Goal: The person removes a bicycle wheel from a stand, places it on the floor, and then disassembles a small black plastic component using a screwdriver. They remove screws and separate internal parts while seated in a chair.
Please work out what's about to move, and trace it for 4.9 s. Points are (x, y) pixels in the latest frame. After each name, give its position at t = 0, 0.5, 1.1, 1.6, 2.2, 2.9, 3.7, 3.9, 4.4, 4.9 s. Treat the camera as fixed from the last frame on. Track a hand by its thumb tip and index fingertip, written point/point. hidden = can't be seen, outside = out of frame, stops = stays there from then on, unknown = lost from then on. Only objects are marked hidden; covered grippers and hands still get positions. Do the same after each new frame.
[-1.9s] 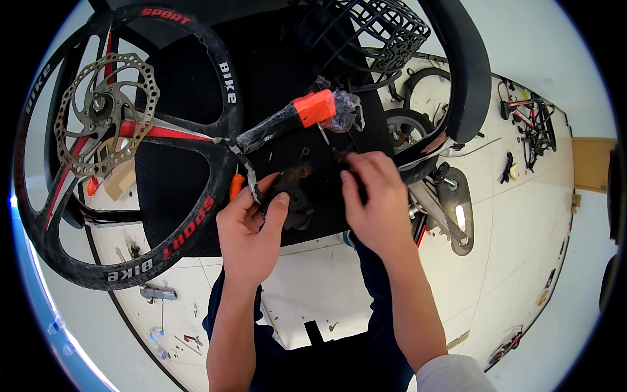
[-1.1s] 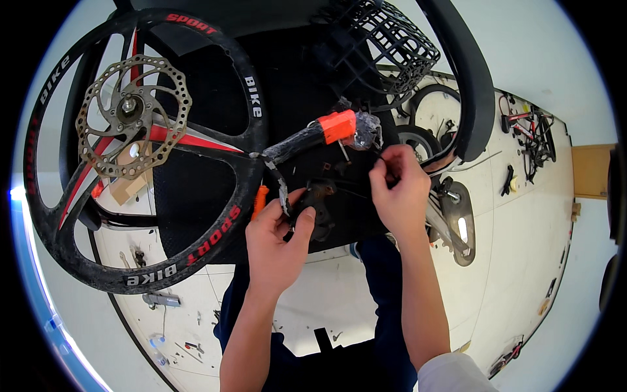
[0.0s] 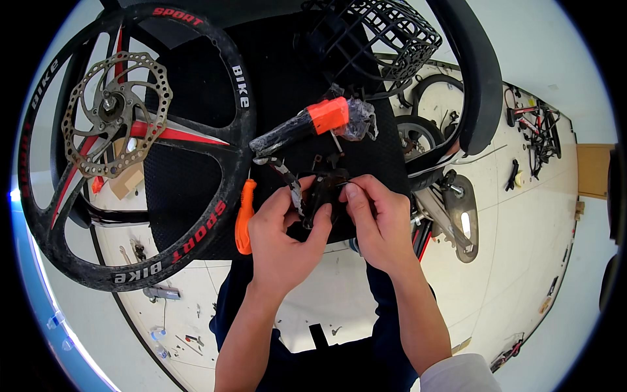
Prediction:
black brake lever assembly: (321, 196) (327, 198) (329, 199) (330, 201) (330, 200) (284, 192) (295, 205) (294, 201) (288, 189) (292, 186)
black hex key: (344, 184) hidden hidden hidden (368, 180) (347, 176) hidden hidden hidden hidden
left hand: (324, 210)/(315, 183) (332, 214)/(322, 188) (335, 212)/(326, 187) (333, 213)/(326, 188) (330, 207)/(323, 186) (269, 192)/(272, 173) (284, 199)/(286, 188) (285, 195)/(283, 185) (289, 193)/(278, 184) (299, 192)/(283, 186)
right hand: (350, 190)/(347, 195) (350, 189)/(346, 199) (352, 190)/(351, 204) (350, 193)/(348, 201) (384, 179)/(377, 199) (366, 180)/(371, 172) (341, 169)/(341, 154) (329, 168)/(331, 152) (331, 160)/(334, 154) (323, 173)/(322, 166)

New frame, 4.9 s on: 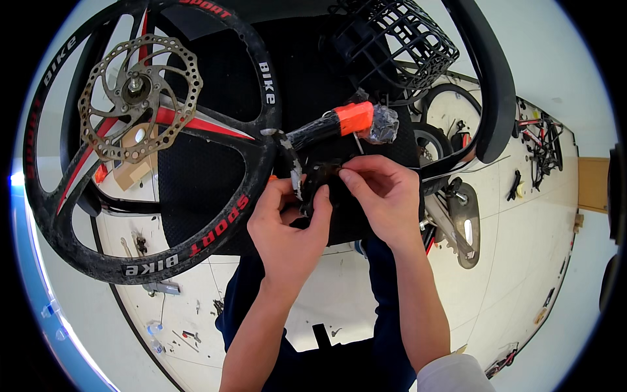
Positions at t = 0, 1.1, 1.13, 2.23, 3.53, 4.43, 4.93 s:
black brake lever assembly: (316, 184) (328, 193) (329, 193) (340, 196) (329, 203) (318, 212) (319, 202)
left hand: (323, 190)/(307, 184) (334, 205)/(320, 196) (334, 206)/(321, 195) (342, 212)/(331, 192) (329, 216)/(317, 199) (302, 188)/(315, 184) (315, 183)/(317, 178)
right hand: (346, 173)/(345, 166) (350, 181)/(346, 162) (352, 181)/(347, 162) (357, 185)/(355, 167) (353, 198)/(347, 183) (357, 168)/(358, 155) (367, 172)/(357, 155)

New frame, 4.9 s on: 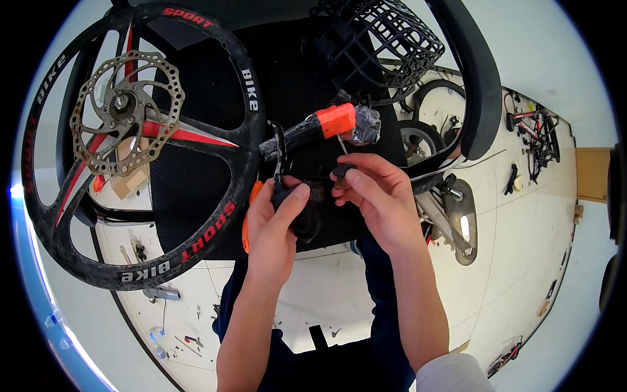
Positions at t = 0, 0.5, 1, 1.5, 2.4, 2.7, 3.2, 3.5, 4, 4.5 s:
black brake lever assembly: (303, 206) (305, 203) (308, 204) (296, 199) (295, 201) (296, 201) (295, 201) (297, 202) (291, 202) (289, 200)
black barrel adjuster with rusty thread: (342, 172) (339, 175) (339, 182) (332, 184) (330, 186) (331, 188) (330, 189) (332, 192) (330, 192) (319, 189)
left hand: (298, 188)/(300, 182) (302, 182)/(300, 178) (302, 182)/(303, 181) (304, 185)/(292, 182) (305, 185)/(293, 183) (311, 188)/(295, 185) (306, 187)/(294, 187) (311, 188)/(296, 186) (305, 187)/(293, 184) (290, 178)/(285, 180)
right hand: (349, 174)/(340, 158) (346, 183)/(347, 167) (340, 194)/(353, 191) (335, 202)/(342, 190) (339, 193)/(339, 184) (336, 189)/(338, 187) (341, 189)/(338, 183) (340, 191)/(339, 194) (358, 174)/(347, 193) (391, 155)/(357, 166)

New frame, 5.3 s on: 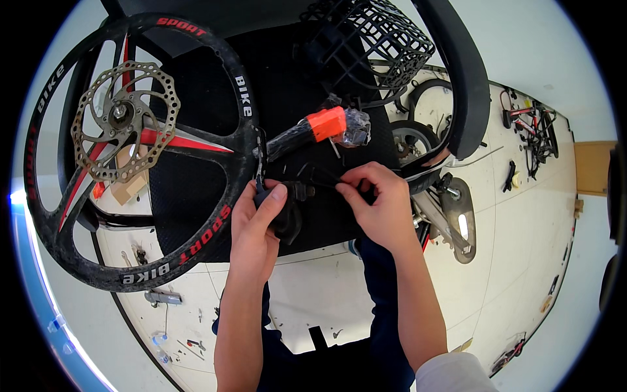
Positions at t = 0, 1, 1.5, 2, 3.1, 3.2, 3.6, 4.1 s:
black brake lever assembly: (283, 205) (292, 205) (293, 206) (280, 198) (295, 215) (295, 216) (298, 213) (307, 227)
black hex key: (326, 183) (331, 188) (338, 186) (335, 184) (342, 199) (341, 200) (352, 191) (355, 190)
black barrel adjuster with rusty thread: (309, 191) (319, 190) (320, 188) (322, 190) (333, 207) (332, 209) (328, 205) (333, 201)
left hand: (274, 187)/(283, 182) (288, 188)/(291, 181) (289, 188)/(291, 182) (305, 195)/(272, 182) (324, 229)/(302, 202) (324, 229)/(308, 199) (320, 221)/(308, 194) (322, 213)/(319, 195)
right hand: (344, 190)/(348, 182) (337, 191)/(333, 191) (340, 190)/(342, 182) (337, 187)/(333, 193) (349, 194)/(350, 212) (347, 193)/(347, 208) (337, 202)/(341, 200) (345, 200)/(347, 196)

